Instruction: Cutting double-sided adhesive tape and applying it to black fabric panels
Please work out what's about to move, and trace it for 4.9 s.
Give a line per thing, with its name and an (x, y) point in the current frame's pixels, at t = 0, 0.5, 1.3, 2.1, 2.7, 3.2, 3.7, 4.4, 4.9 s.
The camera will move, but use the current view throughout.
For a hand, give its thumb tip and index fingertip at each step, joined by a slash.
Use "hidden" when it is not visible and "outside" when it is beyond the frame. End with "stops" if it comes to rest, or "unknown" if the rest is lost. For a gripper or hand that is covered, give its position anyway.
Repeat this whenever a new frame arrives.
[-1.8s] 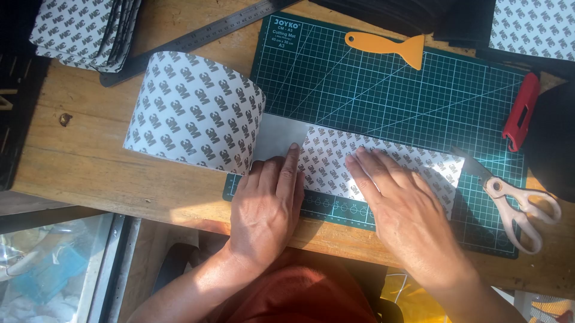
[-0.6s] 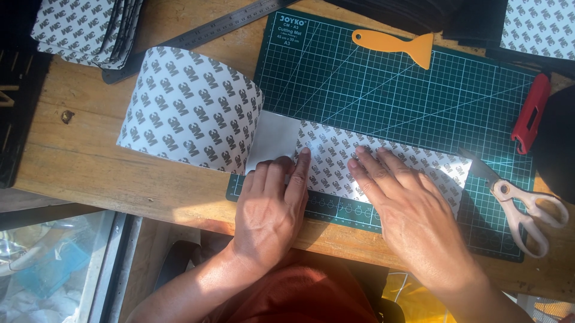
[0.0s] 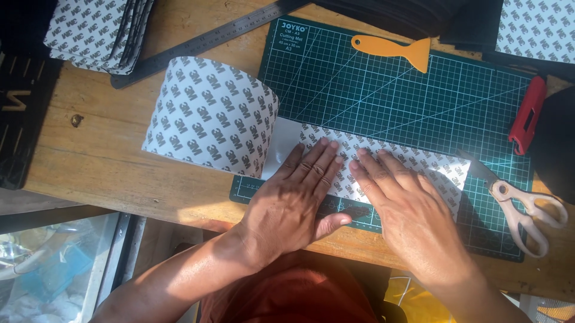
scissors with pale pink handles: (509, 197) (509, 197) (513, 192) (535, 200) (535, 200) (535, 200) (535, 200) (535, 200) (532, 204)
left hand: (352, 224)/(342, 155) (356, 202)/(347, 151) (365, 226)/(361, 159) (376, 237)/(361, 153) (372, 233)/(350, 146) (369, 236)/(349, 153) (342, 297)/(349, 223) (338, 274)/(331, 211) (315, 261)/(322, 229)
right hand: (393, 205)/(353, 163) (394, 202)/(391, 160) (508, 198)/(516, 177) (446, 195)/(472, 160) (380, 224)/(391, 174) (383, 222)/(391, 173) (435, 215)/(450, 184) (506, 231)/(521, 219) (516, 230)/(553, 217)

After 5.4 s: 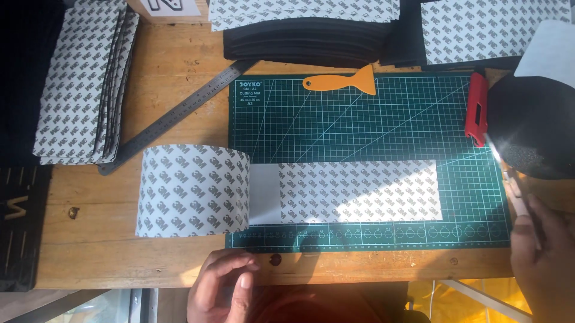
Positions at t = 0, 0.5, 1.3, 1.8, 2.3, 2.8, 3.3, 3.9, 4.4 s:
scissors with pale pink handles: (516, 193) (408, 254) (337, 280) (308, 283) (289, 265) (274, 254) (272, 249) (277, 249) (277, 249)
left hand: (247, 271)/(252, 262) (221, 269)/(249, 230) (223, 264)/(254, 232) (222, 263)/(254, 230) (239, 251)/(261, 231) (238, 245)/(254, 271) (239, 247)/(253, 273) (240, 246)/(254, 272) (243, 246)/(257, 271)
right hand: (526, 221)/(530, 201) (418, 288)/(392, 261) (342, 294)/(331, 285) (344, 317)/(307, 279) (306, 300)/(287, 264) (280, 294)/(271, 248) (279, 290)/(277, 238) (285, 283)/(281, 240) (287, 288)/(281, 236)

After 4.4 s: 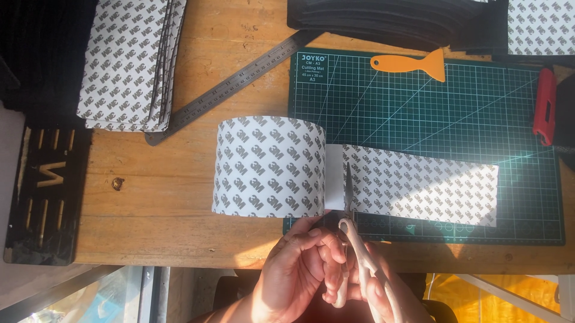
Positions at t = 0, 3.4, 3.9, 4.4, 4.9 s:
left hand: (320, 232)/(339, 258) (319, 232)/(337, 258) (321, 232)/(340, 250) (318, 233)/(341, 217) (317, 232)/(341, 220)
right hand: (373, 277)/(346, 223) (365, 260)/(346, 240) (343, 275)/(331, 287) (359, 264)/(330, 269) (344, 265)/(326, 275)

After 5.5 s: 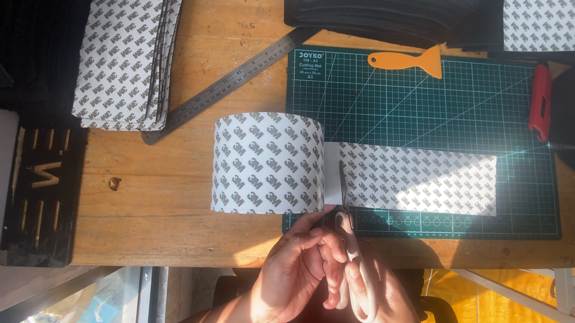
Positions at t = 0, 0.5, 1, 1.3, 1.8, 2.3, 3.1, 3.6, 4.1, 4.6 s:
rectangular panel with 3M tape backing: (419, 179) (419, 179) (419, 179) (419, 179) (422, 162) stops
left hand: (319, 232)/(343, 218) (319, 234)/(341, 213) (321, 294)/(331, 264) (370, 105)/(344, 109) (358, 128)/(339, 133) (359, 136)/(353, 138) stops
right hand: (336, 277)/(341, 252) (345, 270)/(340, 254) (355, 265)/(342, 217) (358, 247)/(348, 216) (348, 259)/(340, 231) (350, 264)/(342, 231) (352, 261)/(343, 227) (359, 261)/(354, 222) (357, 263)/(346, 231) (359, 262)/(348, 233)

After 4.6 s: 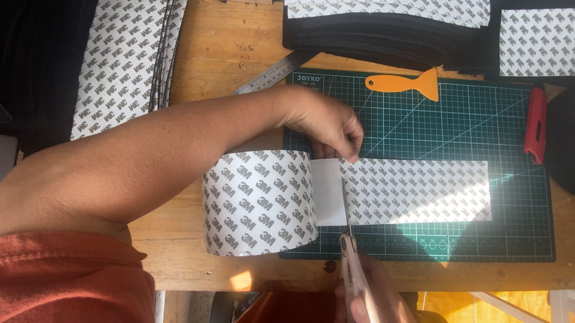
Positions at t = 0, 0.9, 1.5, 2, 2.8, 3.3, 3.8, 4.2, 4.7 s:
rectangular panel with 3M tape backing: (417, 192) (417, 189) (416, 185) (416, 185) (417, 185) (416, 186) (417, 185) (423, 170) (431, 153)
scissors with pale pink handles: (349, 253) (356, 249) (352, 229) (351, 223) (352, 224) (350, 225) (350, 225) (359, 218) (347, 228)
left hand: (355, 163)/(352, 165) (357, 161)/(353, 162) (358, 160)/(352, 161) (358, 161)/(352, 162) (359, 162)/(353, 163) (358, 162)/(352, 162) (355, 162)/(352, 163) (372, 151)/(363, 154) (382, 149)/(376, 143)
right hand: (355, 291)/(346, 256) (394, 264)/(352, 251) (379, 253)/(352, 219) (368, 249)/(342, 240) (359, 247)/(342, 262) (360, 250)/(346, 248) (361, 248)/(345, 243) (390, 240)/(366, 230) (340, 270)/(354, 232)

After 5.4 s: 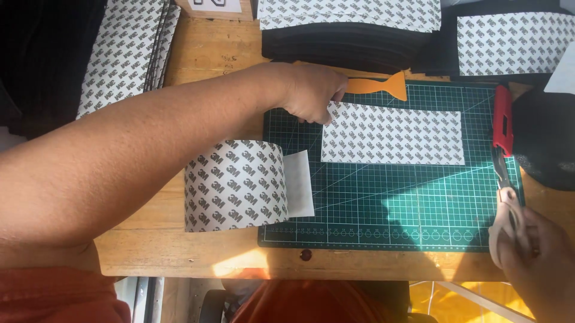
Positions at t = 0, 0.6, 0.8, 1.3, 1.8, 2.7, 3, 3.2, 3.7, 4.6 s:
roll of 3M double-sided tape: (236, 186) (236, 186) (236, 186) (236, 186) (236, 184) (107, 217) (90, 247) (85, 214) (93, 226) (93, 226)
rectangular panel with 3M tape backing: (393, 135) (408, 138) (408, 138) (393, 145) stops
scissors with pale pink handles: (508, 202) (507, 190) (506, 187) (508, 186) stops
left hand: (327, 124)/(337, 102) (357, 117)/(348, 109) (365, 96)/(361, 92) (275, 197)/(261, 104) (220, 220)/(185, 181) (71, 265)/(33, 202) (56, 237)/(49, 193) (55, 202)/(72, 167) (120, 208)/(98, 164) (288, 39)/outside
right hand: (502, 237)/(506, 216) (513, 223)/(532, 192) (513, 223)/(535, 191) (519, 220)/(538, 193) (372, 224)/(353, 189) (156, 227)/(152, 223) (155, 230)/(125, 269) (139, 217)/(117, 247) (269, 230)/(257, 216) (430, 95)/(437, 77)

